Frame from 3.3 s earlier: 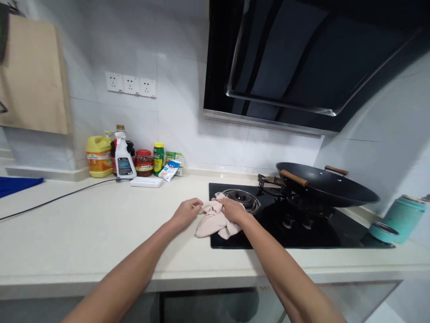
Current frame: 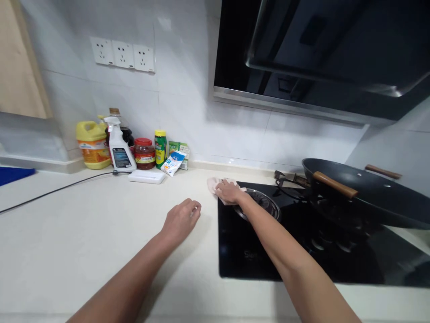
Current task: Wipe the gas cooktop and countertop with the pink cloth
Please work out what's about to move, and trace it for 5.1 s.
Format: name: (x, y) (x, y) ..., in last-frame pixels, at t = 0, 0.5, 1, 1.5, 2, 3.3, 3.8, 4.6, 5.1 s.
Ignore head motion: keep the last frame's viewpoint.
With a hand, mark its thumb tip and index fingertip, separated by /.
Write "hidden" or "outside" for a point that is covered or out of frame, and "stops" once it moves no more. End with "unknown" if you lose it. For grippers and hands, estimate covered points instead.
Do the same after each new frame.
pink cloth: (218, 188) (235, 253) outside (355, 280) (328, 261) (264, 186) (218, 186) (269, 250) (261, 227)
left hand: (196, 209)/(200, 211) (192, 213)/(195, 213) (194, 213)/(196, 213) (195, 214)/(197, 214) (201, 218)/(202, 219) (209, 223)/(208, 230) (201, 215)/(202, 219) (197, 212)/(201, 212) (198, 213)/(202, 216)
right hand: (215, 193)/(215, 191) (248, 286)/(241, 273) outside (376, 263)/(362, 259) (321, 273)/(322, 253) (261, 186)/(267, 183) (217, 187)/(219, 181) (278, 258)/(268, 245) (258, 226)/(262, 218)

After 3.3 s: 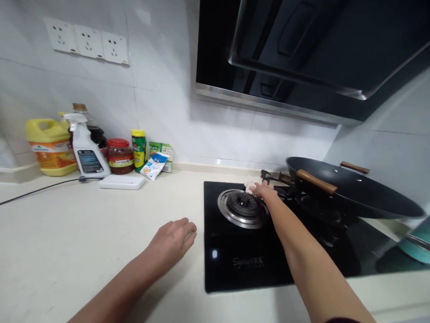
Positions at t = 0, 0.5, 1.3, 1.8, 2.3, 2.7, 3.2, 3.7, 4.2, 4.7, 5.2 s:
pink cloth: (252, 188) (204, 189) (258, 256) (249, 231) (205, 286) (285, 271) (336, 284) (286, 299) (372, 260) (372, 241) (327, 222)
left hand: (193, 232)/(193, 240) (184, 224)/(186, 228) (180, 220)/(185, 220) (181, 222)/(186, 224) (181, 224)/(183, 226) (182, 228)/(184, 226) (184, 228)/(185, 227) (184, 225)/(183, 224) (184, 225)/(183, 225) (187, 225)/(184, 225) (189, 227)/(186, 228)
right hand: (248, 187)/(254, 184) (204, 191)/(206, 184) (268, 264)/(257, 251) (247, 230)/(251, 221) (197, 316)/(197, 281) (292, 290)/(285, 264) (334, 293)/(333, 277) (291, 321)/(295, 303) (377, 265)/(387, 265) (364, 237)/(370, 238) (320, 221)/(327, 225)

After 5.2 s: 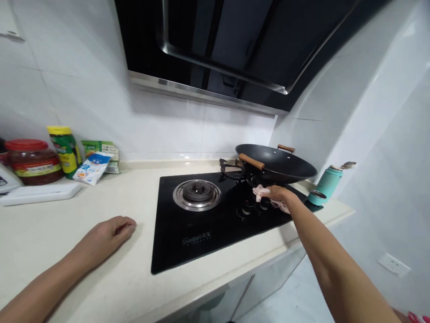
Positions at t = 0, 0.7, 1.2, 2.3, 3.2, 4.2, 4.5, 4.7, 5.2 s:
pink cloth: (265, 195) (227, 187) (216, 210) (226, 196) (244, 195) stops
left hand: (136, 227)/(135, 229) (137, 227)/(137, 231) (138, 229)/(139, 232) (133, 230)/(136, 234) (136, 231)/(141, 233) (138, 231)/(143, 232) stops
right hand: (260, 195)/(266, 197) (228, 189)/(229, 187) (215, 215)/(216, 206) (232, 202)/(222, 196) (229, 189)/(231, 191) (225, 189)/(227, 186) unknown

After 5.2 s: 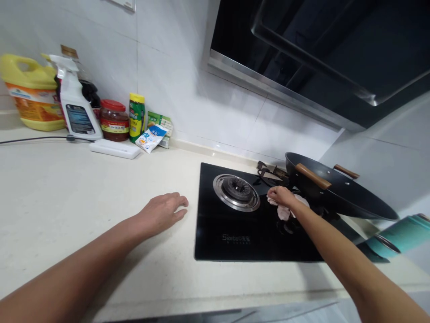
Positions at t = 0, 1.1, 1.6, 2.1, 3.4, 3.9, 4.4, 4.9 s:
pink cloth: (286, 207) (287, 209) (289, 210) (293, 207) (285, 205) (257, 226) (321, 267) (350, 253)
right hand: (269, 197)/(269, 199) (270, 199)/(269, 200) (270, 202)/(274, 207) (272, 200)/(265, 194) (270, 201)/(278, 194) (246, 238)/(249, 214) (330, 281)/(321, 256) (340, 247)/(337, 238)

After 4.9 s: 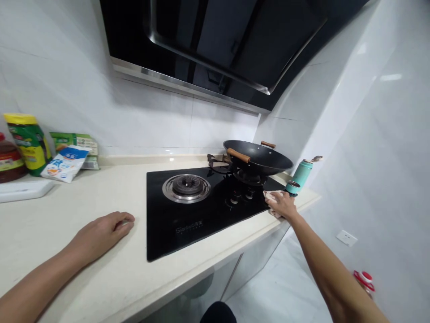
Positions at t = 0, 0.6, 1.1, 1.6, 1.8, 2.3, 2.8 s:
pink cloth: (274, 202) (208, 255) (249, 216) (269, 198) (270, 210) (159, 274) (123, 316)
left hand: (132, 222)/(132, 223) (133, 234)/(133, 230) unknown
right hand: (268, 201)/(267, 196) (214, 267)/(204, 251) unknown

